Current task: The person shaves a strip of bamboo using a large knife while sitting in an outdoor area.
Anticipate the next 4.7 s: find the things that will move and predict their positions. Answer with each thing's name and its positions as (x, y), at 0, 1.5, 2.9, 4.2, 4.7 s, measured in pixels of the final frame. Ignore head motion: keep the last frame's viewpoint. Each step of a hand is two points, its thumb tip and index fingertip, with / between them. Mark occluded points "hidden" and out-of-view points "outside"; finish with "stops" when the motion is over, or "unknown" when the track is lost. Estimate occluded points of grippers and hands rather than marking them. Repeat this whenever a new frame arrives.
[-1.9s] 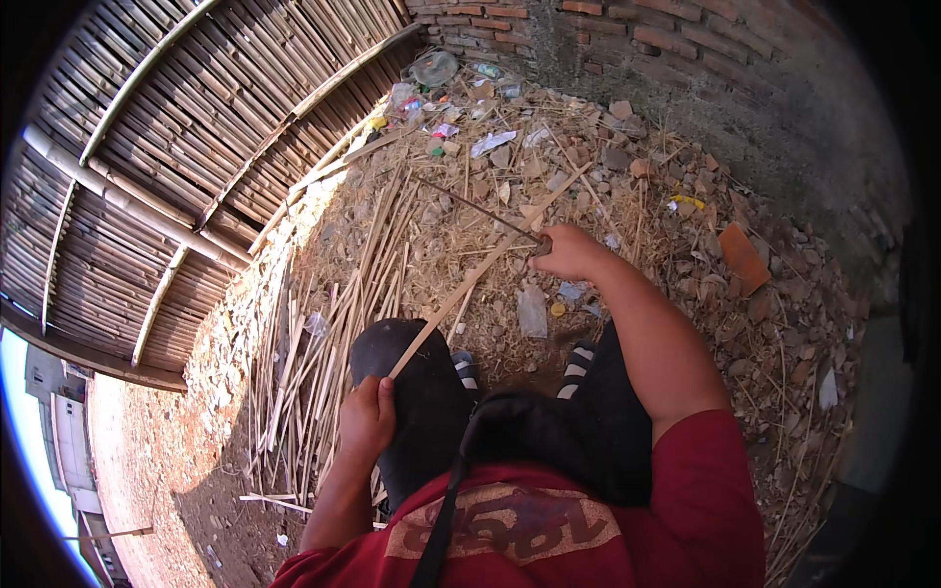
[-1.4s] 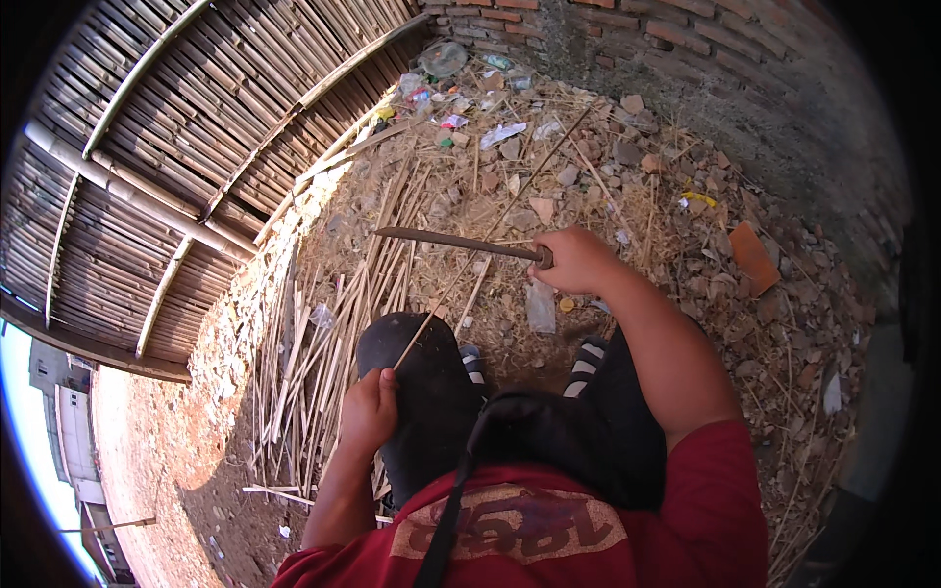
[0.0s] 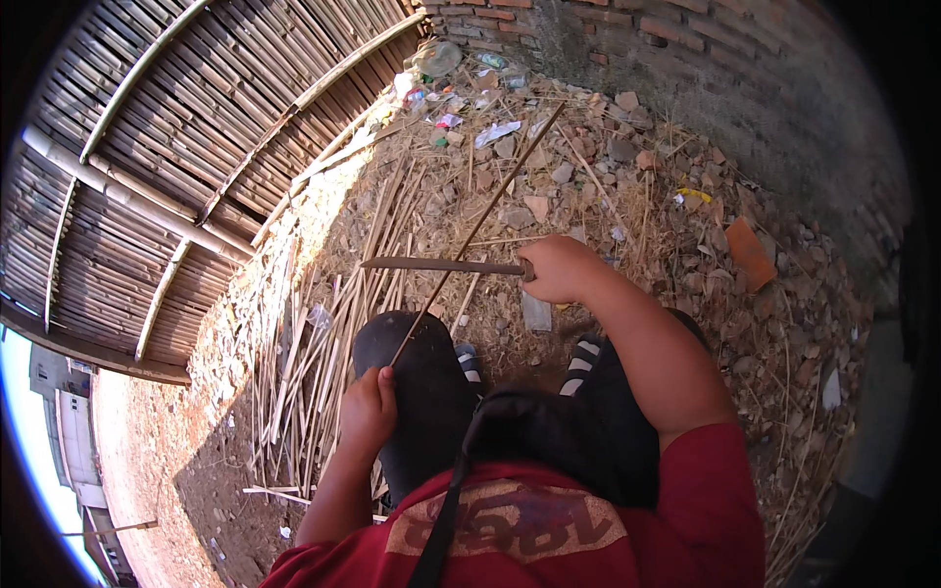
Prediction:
large knife with wooden handle: (450, 265) (443, 285) (449, 257) (470, 240) (457, 262)
long bamboo strip: (460, 254) (475, 270) (470, 262) (477, 268) (479, 266)
right hand: (531, 286)/(535, 274) (516, 302)/(530, 281) (520, 287)/(527, 270) (534, 282)/(544, 264) (527, 292)/(539, 276)

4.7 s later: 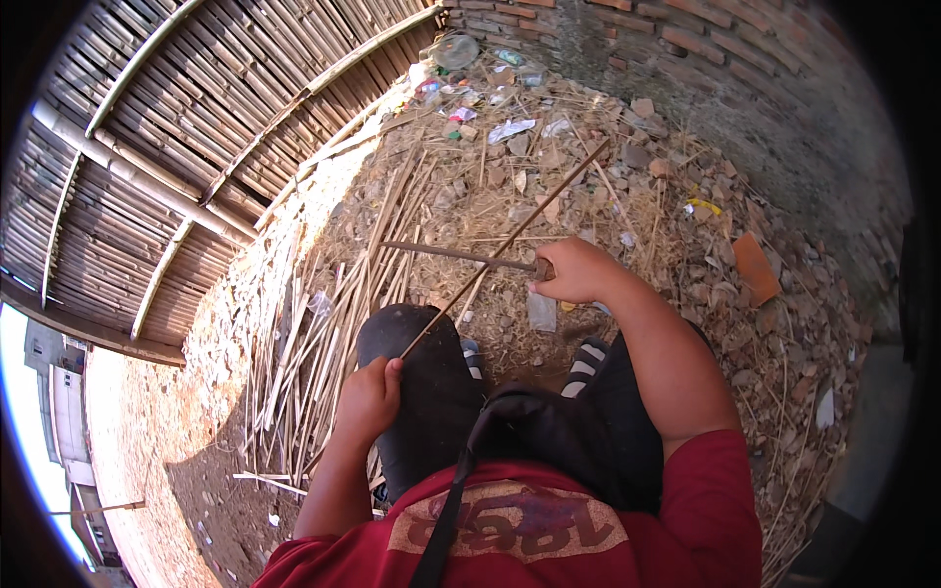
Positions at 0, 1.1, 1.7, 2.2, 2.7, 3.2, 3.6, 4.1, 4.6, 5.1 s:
large knife with wooden handle: (468, 257) (474, 227) (505, 205) (509, 198) (481, 237) (464, 280) (443, 278) (443, 283) (473, 219) (495, 208)
long bamboo strip: (490, 263) (479, 248) (489, 251) (491, 251) (489, 251) (489, 277) (486, 250) (486, 252) (477, 245) (481, 254)
right hand: (537, 291)/(550, 276) (559, 267)/(560, 253) (566, 262)/(568, 251) (567, 256)/(569, 246) (565, 273)/(562, 259) (546, 292)/(548, 276) (531, 294)/(535, 278) (532, 289)/(534, 272) (539, 271)/(542, 258) (556, 259)/(559, 247)

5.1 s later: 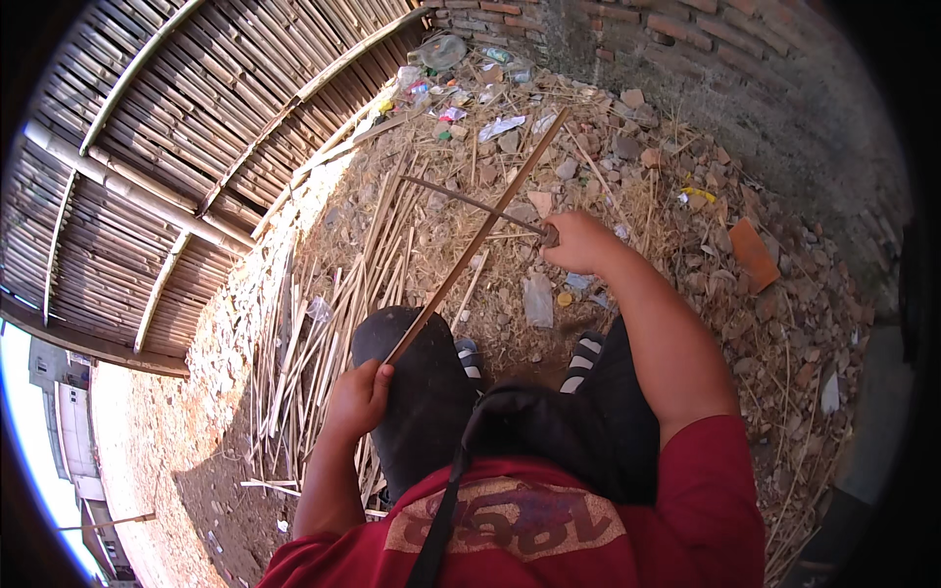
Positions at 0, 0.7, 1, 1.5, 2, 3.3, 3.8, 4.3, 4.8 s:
large knife with wooden handle: (481, 206) (501, 176) (451, 256) (467, 231) (474, 217) (439, 268) (447, 220) (443, 231) (429, 255)
long bamboo strip: (469, 253) (468, 247) (484, 245) (485, 257) (482, 249) (495, 201) (497, 210) (496, 219) (501, 218)
left hand: (388, 367)/(376, 382) (388, 370)/(376, 384) (386, 370)/(374, 384) (387, 371)/(375, 385) (388, 369)/(375, 383) (440, 295)/(446, 333) (460, 278)/(465, 318) (459, 287)/(461, 326) (463, 293)/(465, 332)

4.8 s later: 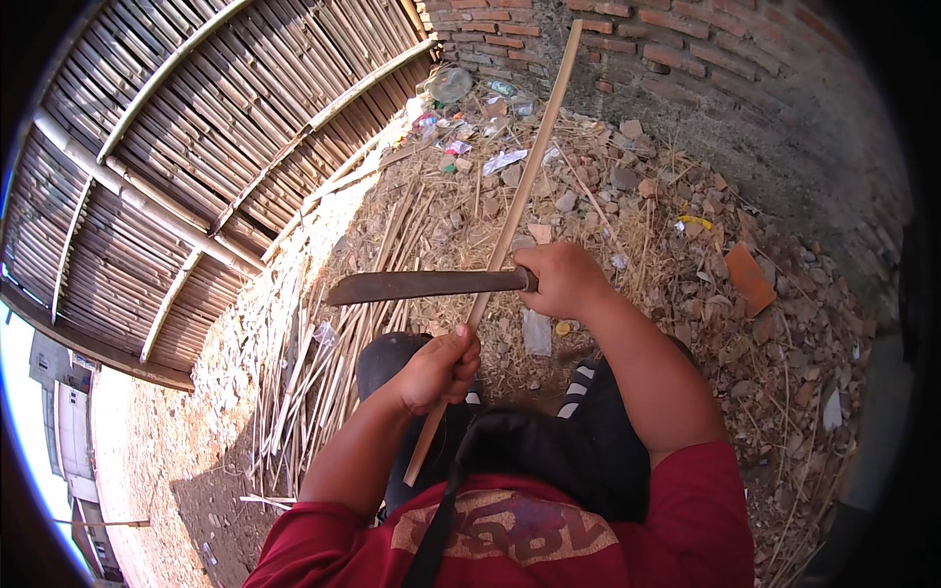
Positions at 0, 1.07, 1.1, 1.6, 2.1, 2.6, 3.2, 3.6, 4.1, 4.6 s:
large knife with wooden handle: (434, 282) (455, 232) (446, 245) (474, 207) (556, 145) (620, 136) (530, 136) (422, 317) (433, 307) (446, 313)
long bamboo strip: (500, 250) (497, 254) (498, 252) (499, 261) (501, 251) (533, 281) (504, 263) (470, 285) (453, 323) (449, 331)
left hand: (463, 319)/(464, 355) (456, 332)/(457, 368) (456, 335)/(457, 372) (451, 342)/(452, 379) (428, 359)/(431, 394) (449, 389)/(448, 404) (437, 367)/(429, 369) (401, 389)/(391, 405) (387, 420)/(380, 437) (387, 423)/(380, 439)
right hand: (526, 281)/(531, 267) (534, 267)/(540, 259) (535, 268)/(541, 259) (543, 258)/(551, 250) (554, 241)/(562, 242) (577, 229)/(566, 213) (556, 236)/(569, 209) (496, 334)/(508, 318) (500, 337)/(502, 323) (515, 337)/(514, 324)

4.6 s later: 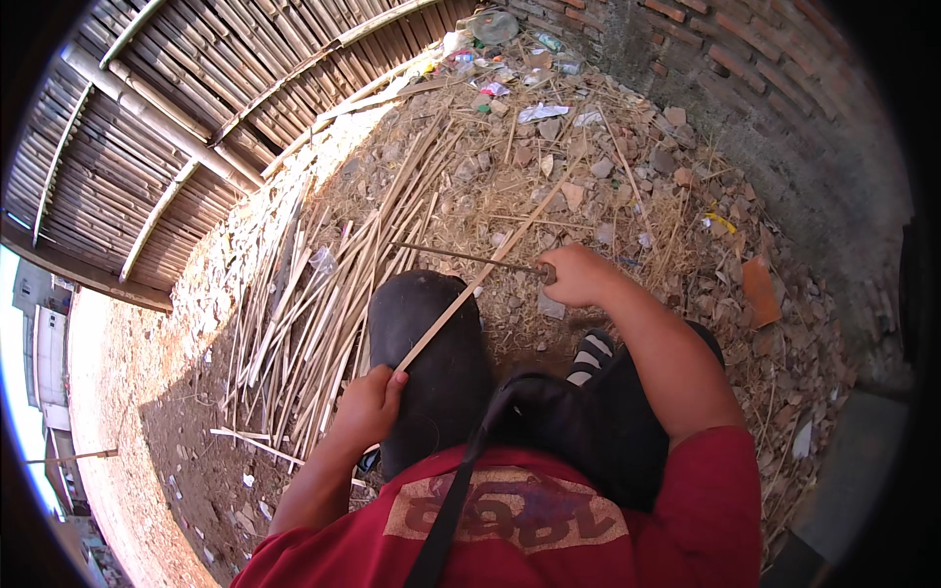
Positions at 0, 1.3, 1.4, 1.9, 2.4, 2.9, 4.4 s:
large knife with wooden handle: (475, 259) (458, 272) (493, 222) (490, 246) (501, 235) (525, 207) (527, 193)
right hand: (546, 297)/(545, 283) (548, 284)/(548, 271) (556, 275)/(555, 263) (566, 273)/(565, 261) (569, 272)/(572, 262) (583, 261)/(584, 250) (582, 258)/(585, 245)

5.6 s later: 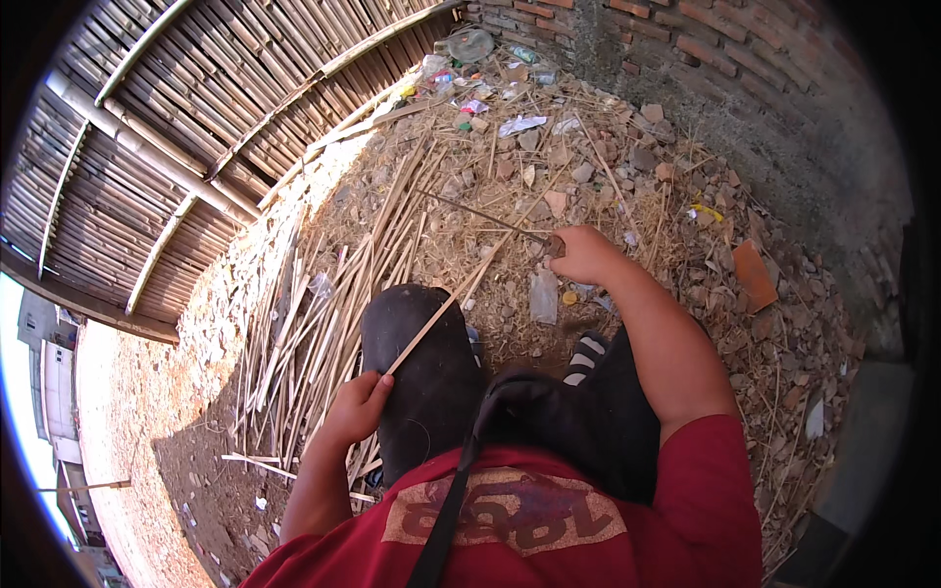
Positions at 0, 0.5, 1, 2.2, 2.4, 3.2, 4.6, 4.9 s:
large knife with wooden handle: (493, 220) (460, 254) (458, 256) (456, 261) (470, 250) (459, 256) (475, 225) (480, 231)
long bamboo strip: (470, 276) (452, 261) (460, 272) (462, 286) (462, 286) (459, 283) (463, 273) (464, 275)
right hand: (552, 266)/(553, 253) (542, 279)/(542, 263) (531, 285)/(532, 272) (535, 286)/(536, 274) (535, 285)/(535, 273) (532, 284)/(533, 271) (548, 265)/(549, 254) (552, 268)/(551, 257)

